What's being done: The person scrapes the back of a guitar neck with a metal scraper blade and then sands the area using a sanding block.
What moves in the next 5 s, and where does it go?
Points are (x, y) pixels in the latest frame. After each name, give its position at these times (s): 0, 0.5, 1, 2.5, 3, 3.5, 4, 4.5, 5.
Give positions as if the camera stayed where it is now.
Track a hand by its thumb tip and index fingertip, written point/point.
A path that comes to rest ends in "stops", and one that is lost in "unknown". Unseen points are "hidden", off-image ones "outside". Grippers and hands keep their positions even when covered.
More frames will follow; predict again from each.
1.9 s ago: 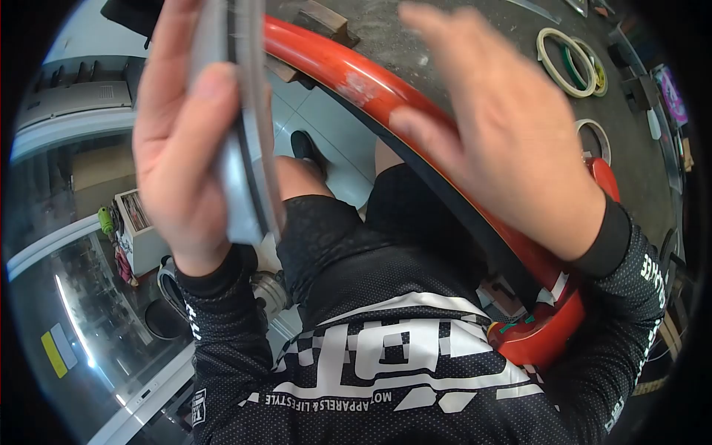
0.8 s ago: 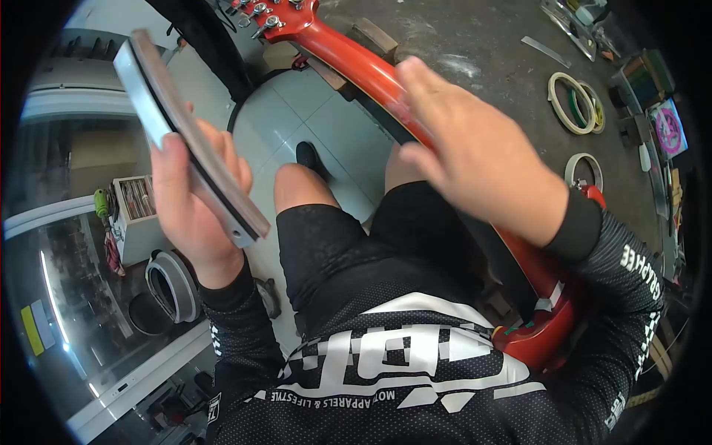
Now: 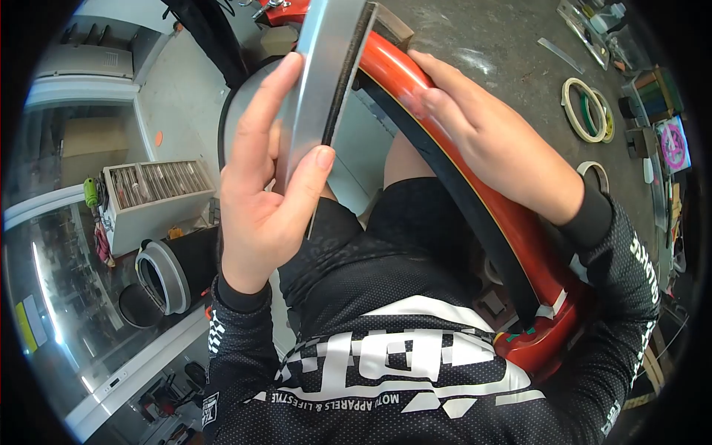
long metal sanding block: (319, 100) (380, 127) (412, 91) (421, 110) (457, 81) (427, 106) (453, 82) (422, 101) (434, 87)
left hand: (318, 154)/(277, 66) (343, 180)/(376, 116) (367, 150)/(404, 84) (380, 152)/(435, 87) (395, 135)/(455, 71) (383, 143)/(448, 79) (390, 136)/(445, 70) (379, 143)/(430, 76) (381, 144)/(430, 76)
right hand: (430, 96)/(416, 62) (462, 158)/(453, 84) (461, 170)/(458, 91) (461, 167)/(474, 105) stops

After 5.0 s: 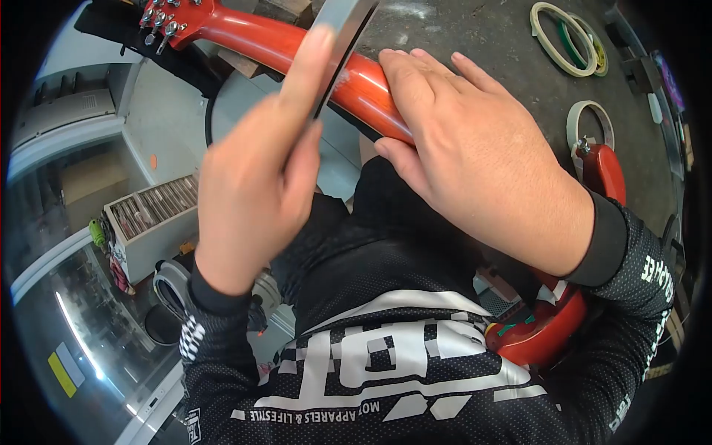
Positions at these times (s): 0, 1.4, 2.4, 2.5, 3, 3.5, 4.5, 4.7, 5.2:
long metal sanding block: (332, 56) (325, 94) (347, 40) (346, 33) (326, 92) (324, 76) (178, 129) (192, 138) (262, 135)
left hand: (292, 139)/(316, 46) (300, 143)/(325, 58) (296, 125)/(328, 35) (296, 129)/(326, 40) (305, 146)/(316, 71) (311, 121)/(302, 50) (202, 146)/(142, 130) (204, 149)/(165, 137) (254, 126)/(246, 115)
right hand: (398, 137)/(393, 58) (399, 137)/(391, 54) (398, 137)/(391, 54) (395, 137)/(388, 54) (393, 136)/(381, 53) (389, 132)/(370, 54) (361, 116)/(317, 50) (339, 75)/(340, 8) (329, 39)/(330, 29)

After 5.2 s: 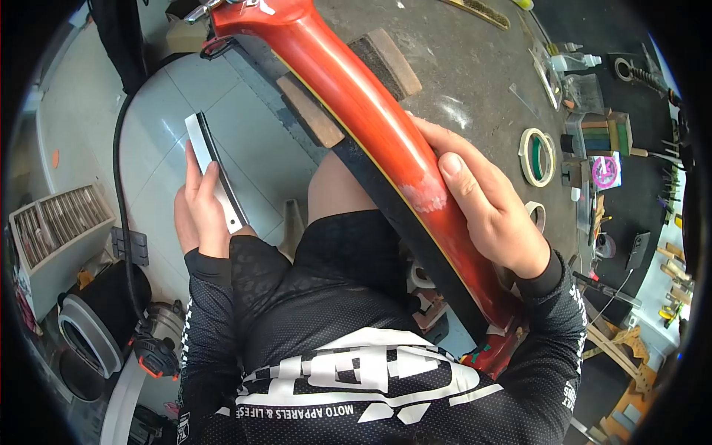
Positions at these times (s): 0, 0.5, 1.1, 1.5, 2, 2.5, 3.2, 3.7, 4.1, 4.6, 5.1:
long metal sanding block: (216, 175) (225, 170) (227, 170) (218, 175) (204, 195) (399, 186) (419, 174) (406, 188) (404, 193) (404, 183) (426, 169)
left hand: (212, 163)/(197, 142) (223, 160)/(207, 137) (226, 161)/(210, 136) (217, 168)/(195, 143) (236, 220)/(166, 187) (371, 209)/(398, 216) (373, 206)/(405, 200) (381, 206)/(404, 198) (383, 207)/(393, 207) (385, 208)/(395, 209) (384, 203)/(404, 198)
right hand: (447, 161)/(411, 121) (428, 201)/(415, 127) (425, 216)/(430, 124) (423, 203)/(427, 126) (422, 218)/(437, 145) (424, 237)/(435, 158) (427, 232)/(436, 161) (428, 232)/(437, 159) stops

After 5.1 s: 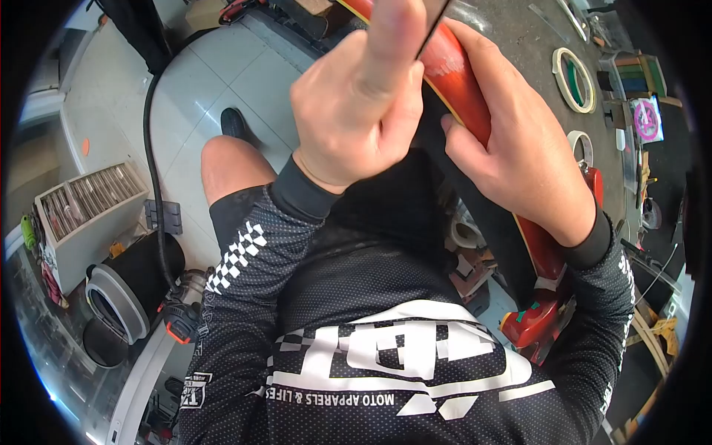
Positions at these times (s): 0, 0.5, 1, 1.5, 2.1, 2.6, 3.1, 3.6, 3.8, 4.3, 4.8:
long metal sanding block: (427, 22) (410, 54) (282, 43) (371, 35) (433, 41) (423, 54) (413, 67) (418, 64) (420, 63) (443, 27) (418, 69)
left hand: (397, 91)/(390, 18) (399, 91)/(406, 25) (302, 59)/outside (361, 84)/outside (392, 102)/(413, 27) (396, 84)/(446, 2) (389, 113)/(419, 44) (394, 93)/(434, 1) (387, 120)/(433, 40) (403, 96)/(435, 18) (402, 106)/(438, 40)
right hand: (456, 122)/(446, 22) (458, 121)/(447, 23) (420, 64)/(419, 5) (439, 87)/(430, 9) (458, 125)/(449, 29) (457, 125)/(447, 29) (456, 127)/(450, 28) stops

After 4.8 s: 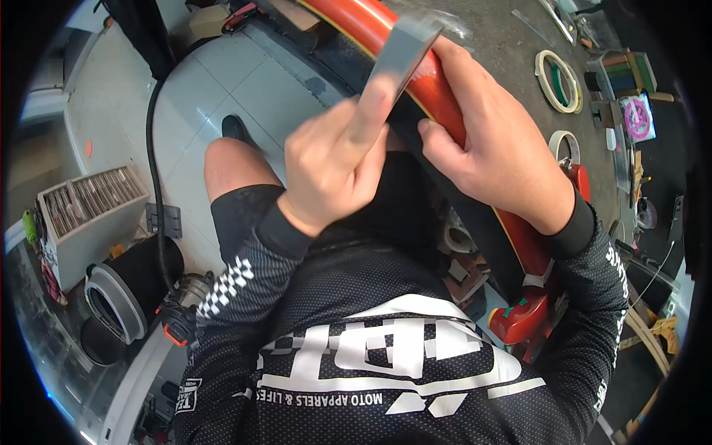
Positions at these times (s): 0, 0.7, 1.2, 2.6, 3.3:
long metal sanding block: (393, 76) (275, 48) (301, 39) hidden hidden
left hand: (382, 110)/(403, 49) (285, 75)/(209, 13) (307, 99)/(239, 22) unknown
right hand: (435, 123)/(425, 35) (395, 70)/(386, 12) (404, 54)/(400, 20) (387, 117)/(431, 24) (213, 378)/(222, 375)

